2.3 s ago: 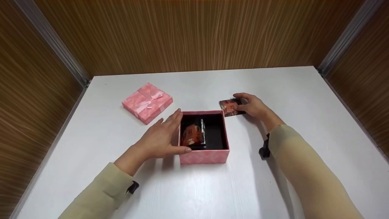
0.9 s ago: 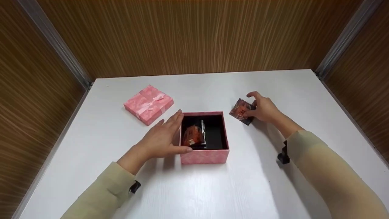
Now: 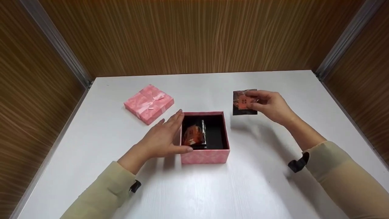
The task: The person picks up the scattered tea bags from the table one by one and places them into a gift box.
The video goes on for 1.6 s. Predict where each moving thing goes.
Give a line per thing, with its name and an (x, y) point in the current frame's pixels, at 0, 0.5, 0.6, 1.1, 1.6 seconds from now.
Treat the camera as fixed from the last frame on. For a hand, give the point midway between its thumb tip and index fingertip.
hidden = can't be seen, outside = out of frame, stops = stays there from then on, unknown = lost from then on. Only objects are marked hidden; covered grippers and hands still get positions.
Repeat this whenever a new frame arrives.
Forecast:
black and orange tea bag: (245, 102) (227, 109) (223, 111) (207, 119) (197, 125)
right hand: (249, 99) (235, 106) (232, 108) (216, 117) (204, 122)

